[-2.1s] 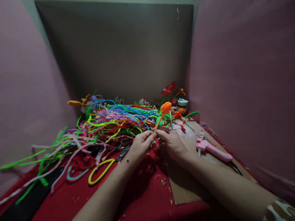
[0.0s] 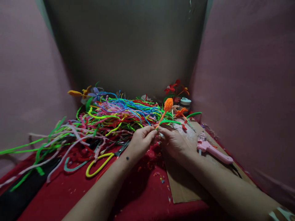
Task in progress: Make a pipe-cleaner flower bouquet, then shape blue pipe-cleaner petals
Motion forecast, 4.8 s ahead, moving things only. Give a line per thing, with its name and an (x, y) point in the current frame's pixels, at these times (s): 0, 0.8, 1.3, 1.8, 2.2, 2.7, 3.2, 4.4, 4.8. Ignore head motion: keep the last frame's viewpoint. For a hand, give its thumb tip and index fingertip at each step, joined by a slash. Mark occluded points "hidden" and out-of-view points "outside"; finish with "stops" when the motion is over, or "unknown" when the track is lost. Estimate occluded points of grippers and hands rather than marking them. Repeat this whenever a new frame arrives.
orange pipe-cleaner flower with green leaf: (165, 113) (162, 114) (163, 114) (164, 115) (164, 115) (162, 116) (162, 116) (164, 117) (166, 119)
left hand: (159, 132)/(160, 136) (153, 132)/(155, 136) (157, 130)/(156, 138) (157, 130)/(157, 136) (149, 125)/(147, 122) (148, 123)/(145, 119) (146, 122)/(147, 123) (158, 135)/(156, 129) (154, 135)/(155, 138)
right hand: (158, 128)/(155, 127) (157, 131)/(154, 129) (158, 131)/(156, 134) (157, 130)/(157, 131) (158, 129)/(159, 128) (158, 128)/(157, 131) (158, 130)/(158, 133) (158, 131)/(156, 132) (156, 130)/(154, 132)

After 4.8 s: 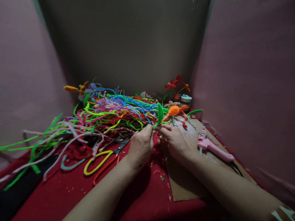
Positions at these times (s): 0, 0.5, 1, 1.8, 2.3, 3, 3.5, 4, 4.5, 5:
orange pipe-cleaner flower with green leaf: (167, 116) (168, 114) (166, 111) (166, 111) (164, 109) (167, 111) (164, 111) (165, 111) stops
left hand: (154, 132)/(155, 136) (155, 129)/(154, 134) (156, 128)/(156, 132) (153, 130)/(155, 134) (158, 128)/(155, 133) (158, 132)/(158, 132) (155, 129)/(156, 134) (158, 128)/(157, 134) (157, 128)/(157, 133) (156, 124)/(154, 126)
right hand: (156, 128)/(154, 129) (156, 129)/(155, 128) (157, 129)/(157, 125) (156, 128)/(154, 123) (158, 127)/(155, 125) (159, 127)/(157, 125) (158, 129)/(155, 126) (158, 128)/(156, 130) (158, 125)/(154, 127) (160, 124)/(156, 126)

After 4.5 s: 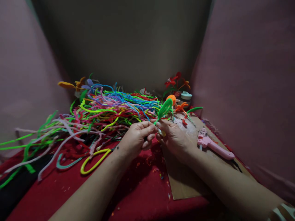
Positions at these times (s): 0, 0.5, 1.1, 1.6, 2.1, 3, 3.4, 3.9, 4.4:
left hand: (156, 126)/(156, 131) (155, 122)/(153, 123) (138, 135)/(144, 137) (139, 136)/(141, 137) (142, 137)/(144, 139) (155, 129)/(152, 135) (157, 129)/(155, 134) (154, 131)/(152, 129) (152, 129)/(152, 131)
right hand: (158, 123)/(153, 125) (160, 122)/(155, 124) (158, 124)/(160, 128) (158, 124)/(159, 127) (158, 124)/(158, 127) (158, 123)/(157, 126) (159, 123)/(157, 125) (159, 124)/(157, 126) (155, 126)/(152, 124)

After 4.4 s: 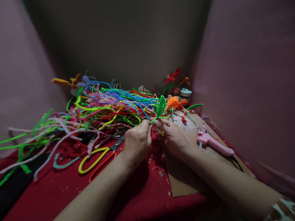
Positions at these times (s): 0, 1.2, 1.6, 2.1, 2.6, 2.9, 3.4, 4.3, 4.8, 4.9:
orange pipe-cleaner flower with green leaf: (165, 109) (167, 103) (169, 106) (167, 105) (166, 103) (165, 103) (163, 103) (161, 105) (163, 104) (163, 103)
left hand: (151, 127)/(151, 128) (155, 125)/(153, 130) (157, 125)/(158, 129) (152, 126)/(154, 128) (155, 123)/(154, 128) (155, 123)/(153, 129) (154, 125)/(155, 127) (155, 125)/(154, 132) (158, 124)/(157, 131) (158, 124)/(156, 130)
right hand: (154, 123)/(151, 122) (157, 122)/(151, 118) (157, 123)/(155, 120) (156, 121)/(152, 119) (156, 123)/(151, 121) (156, 122)/(154, 124) (156, 121)/(151, 120) (155, 122)/(154, 126) (159, 123)/(159, 127) (159, 123)/(159, 128)

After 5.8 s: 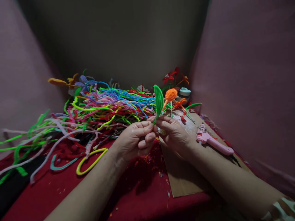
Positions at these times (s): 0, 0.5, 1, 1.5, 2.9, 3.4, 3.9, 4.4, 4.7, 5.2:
left hand: (154, 126)/(156, 130) (158, 127)/(158, 131) (157, 124)/(155, 132) (155, 124)/(155, 131) (156, 124)/(155, 132) (154, 126)/(158, 133) (157, 125)/(159, 136) (152, 129)/(153, 128) (151, 130)/(152, 127) (155, 125)/(157, 129)
right hand: (155, 123)/(154, 121) (155, 122)/(155, 121) (155, 121)/(155, 122) (155, 123)/(156, 120) (155, 124)/(151, 126) (154, 124)/(148, 120) (155, 124)/(149, 123) (156, 124)/(154, 126) (156, 124)/(154, 127) (154, 123)/(151, 127)

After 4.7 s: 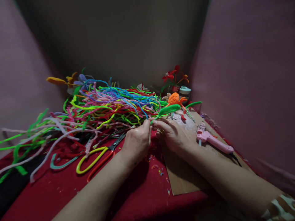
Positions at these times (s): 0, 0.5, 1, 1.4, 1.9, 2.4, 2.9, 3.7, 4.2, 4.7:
orange pipe-cleaner flower with green leaf: (167, 107) (165, 104) (165, 100) (169, 102) (167, 101) (166, 101) (168, 105) (167, 104) (165, 104) (164, 105)
left hand: (151, 129)/(152, 126) (155, 123)/(157, 128) (153, 124)/(154, 129) (154, 123)/(156, 129) (153, 122)/(154, 128) (154, 124)/(156, 128) (152, 127)/(155, 128) (156, 124)/(155, 131) (155, 124)/(154, 129) (154, 124)/(154, 130)
right hand: (156, 122)/(154, 125) (154, 122)/(151, 126) (154, 123)/(150, 120) (155, 124)/(151, 121) (154, 122)/(150, 125) (155, 122)/(150, 121) (154, 122)/(151, 122) (156, 120)/(150, 121) (155, 122)/(153, 125) (154, 123)/(154, 127)

